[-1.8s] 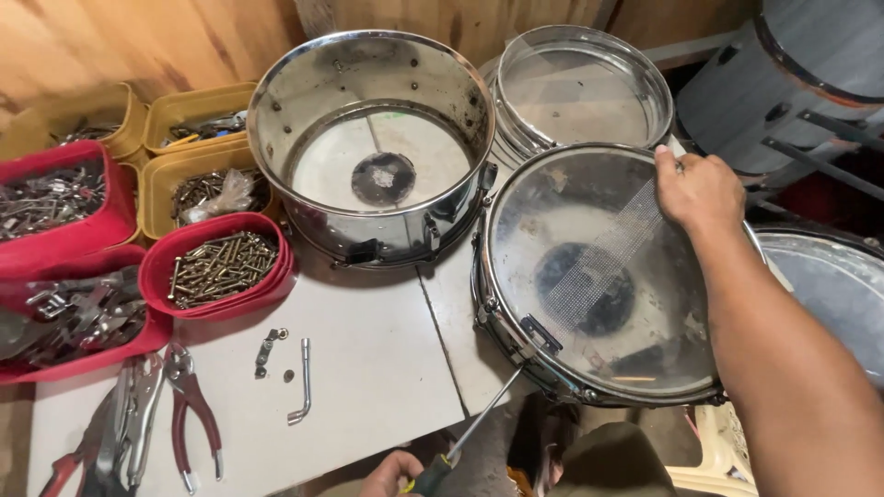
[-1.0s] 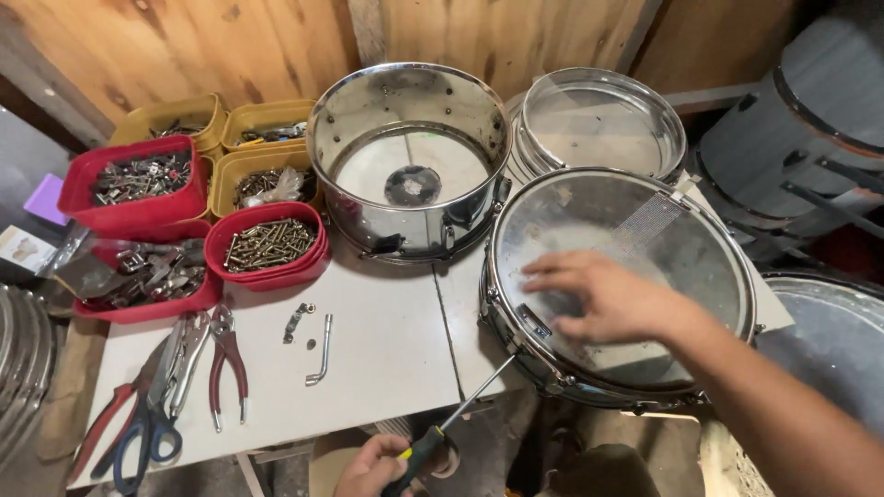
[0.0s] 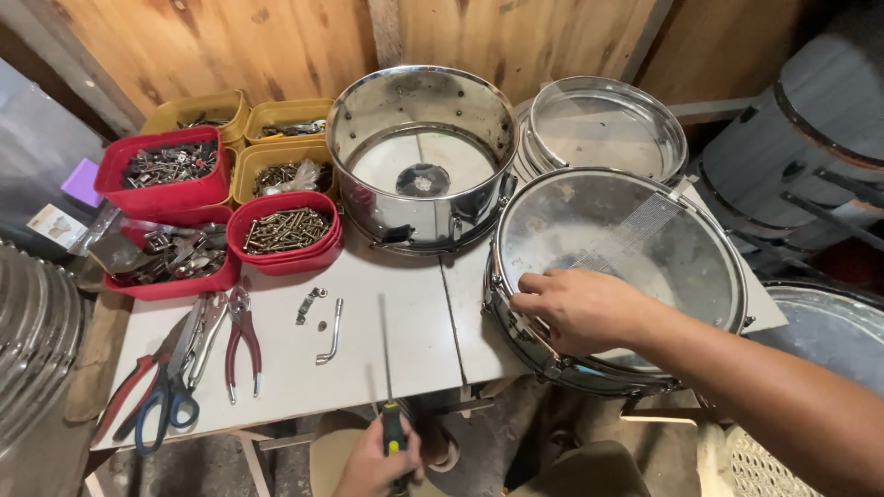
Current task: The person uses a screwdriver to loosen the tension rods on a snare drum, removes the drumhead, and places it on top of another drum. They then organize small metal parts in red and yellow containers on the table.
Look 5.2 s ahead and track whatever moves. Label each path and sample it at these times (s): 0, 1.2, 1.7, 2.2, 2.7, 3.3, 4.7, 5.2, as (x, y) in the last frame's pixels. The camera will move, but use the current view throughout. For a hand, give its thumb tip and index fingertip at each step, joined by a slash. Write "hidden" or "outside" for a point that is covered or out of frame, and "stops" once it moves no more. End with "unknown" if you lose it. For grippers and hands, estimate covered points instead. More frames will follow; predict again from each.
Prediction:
black and yellow screwdriver: (389, 400) (496, 286) (501, 279) (496, 288) (488, 293) (506, 283) (348, 305) (66, 443)
snare wire strip: (622, 246) (633, 243) (624, 246) (625, 247) (606, 252) (602, 255) (522, 145) (243, 253)
left hand: (422, 450)/(413, 438) (520, 338)/(509, 320) (529, 324)/(512, 314) (516, 330)/(506, 319) (504, 317)/(495, 323) (521, 312)/(504, 317) (419, 354)/(388, 338) (161, 433)/(146, 451)
right hand: (555, 330)/(525, 311) (557, 336)/(533, 311) (542, 331)/(523, 306) (564, 336)/(534, 311) (675, 208)/(674, 206) (655, 172)/(663, 176) outside (249, 131)/(263, 146)

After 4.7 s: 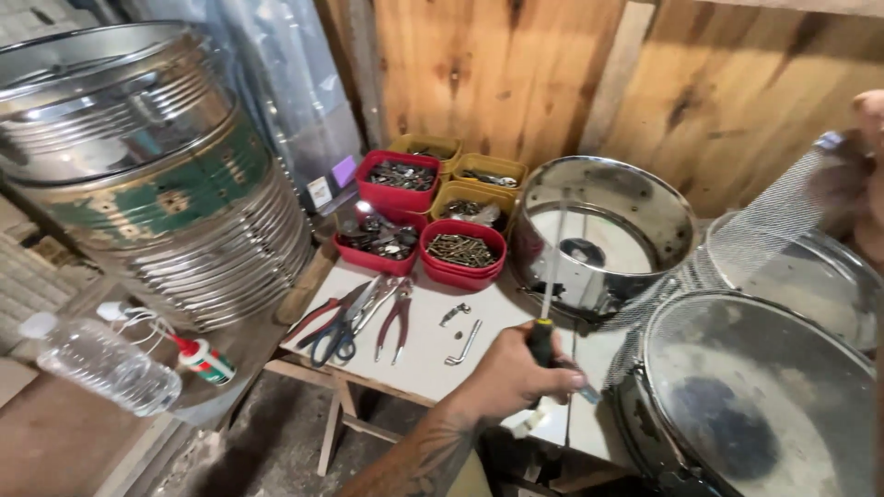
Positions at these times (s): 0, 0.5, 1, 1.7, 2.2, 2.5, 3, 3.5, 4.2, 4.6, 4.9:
black and yellow screwdriver: (544, 318) (303, 328) (257, 315) (286, 289) (275, 287) (326, 297) (337, 308) stops
snare wire strip: (711, 255) (449, 254) (311, 252) (311, 251) (310, 269) stops
left hand: (582, 382)/(558, 358) (351, 354)/(336, 362) (273, 338)/(260, 337) (290, 325)/(279, 310) (288, 306)/(270, 304) (328, 341)/(314, 324) (328, 325)/(321, 314) (398, 328)/(392, 314) (396, 343)/(401, 315) (418, 321)/(410, 300) (458, 288)/(446, 260)
right hand: (871, 146)/(855, 148) (499, 174)/(500, 187) (347, 177)/(348, 182) (314, 178)/(333, 170) (395, 203)/(398, 193) (485, 329)/(482, 316) (621, 484)/(614, 460) outside/(740, 493) (785, 467)/(800, 463) (780, 473)/(798, 466) (787, 472)/(799, 466)

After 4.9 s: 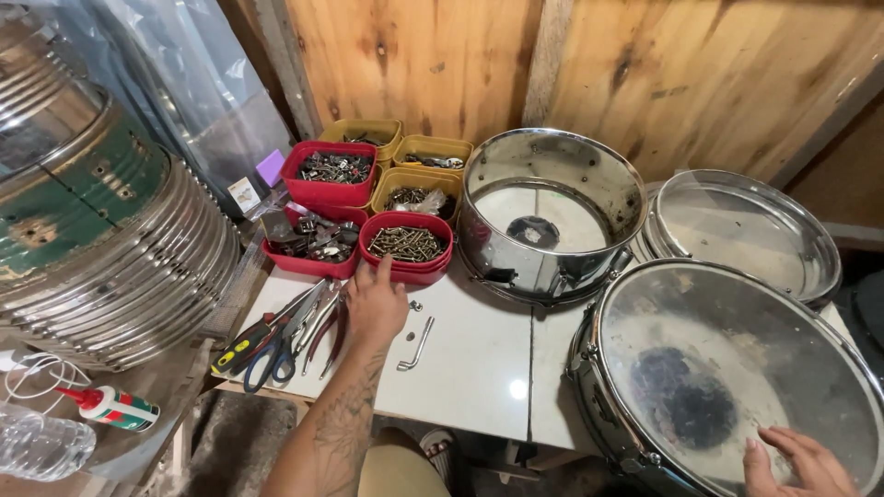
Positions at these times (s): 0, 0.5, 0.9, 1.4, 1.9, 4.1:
snare drum with clear head: (732, 384) (732, 384) (732, 384) (732, 384) (730, 390) (723, 368)
left hand: (403, 286)/(387, 256) (436, 328)/(433, 301) (423, 328)/(419, 303) (437, 318)/(424, 291) (564, 294)/(521, 255) (514, 344)/(515, 337)
right hand: (745, 438)/(756, 429) (754, 436)/(767, 430) (749, 437)/(764, 432) (745, 440)/(756, 432) (762, 441)/(763, 436) (805, 395)/(814, 382)

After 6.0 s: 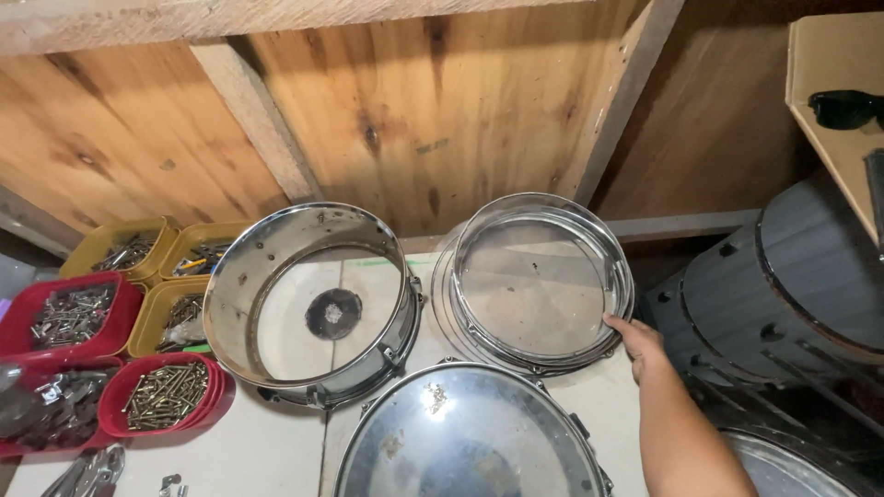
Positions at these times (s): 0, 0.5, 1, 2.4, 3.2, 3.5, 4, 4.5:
stack of drum hoops and clear drumheads: (539, 282) (542, 276) (565, 289) (547, 280) (531, 272) (533, 273) (533, 271) (541, 268)
right hand: (603, 318)/(626, 322) (602, 300)/(612, 301) (638, 320)/(648, 321) (608, 314)/(614, 323) (584, 321)/(608, 331) (593, 308)/(619, 319) (595, 285)/(595, 303) (597, 298)/(611, 303)

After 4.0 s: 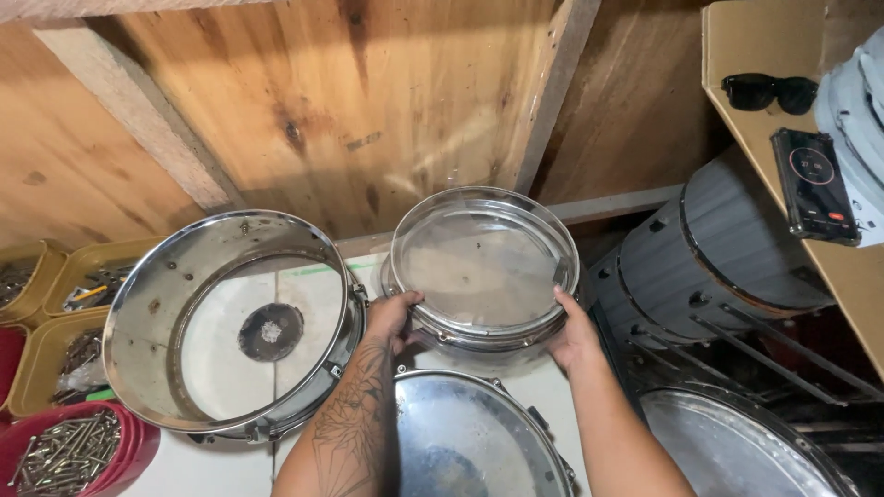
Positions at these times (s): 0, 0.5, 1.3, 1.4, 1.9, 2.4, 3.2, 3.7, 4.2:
snare drum with clear head: (464, 449) (464, 449) (464, 449) (464, 449) (464, 449) (464, 449) (464, 449) (432, 480) (431, 488)
stack of drum hoops and clear drumheads: (485, 268) (492, 264) (445, 255) (380, 258) (240, 291) (244, 297) (238, 302) (238, 302) (245, 298)
open chrome drum shell: (235, 324) (235, 324) (235, 324) (235, 324) (235, 324) (235, 324) (235, 324) (235, 324) (277, 395)
left hand: (430, 292)/(411, 302) (431, 297)/(412, 295) (346, 338)/(324, 322) (281, 360)/(254, 346) (162, 396)/(132, 397) (158, 386)/(119, 400) outside outside/(184, 484) (125, 456)/(160, 433)
right hand: (547, 279)/(546, 294) (550, 292)/(563, 295) (532, 306)/(541, 280) (471, 303)/(476, 277) (321, 298)/(336, 287) (303, 325)/(348, 301) (550, 374)/(543, 388) (553, 407)/(549, 408) (553, 440)/(551, 427)

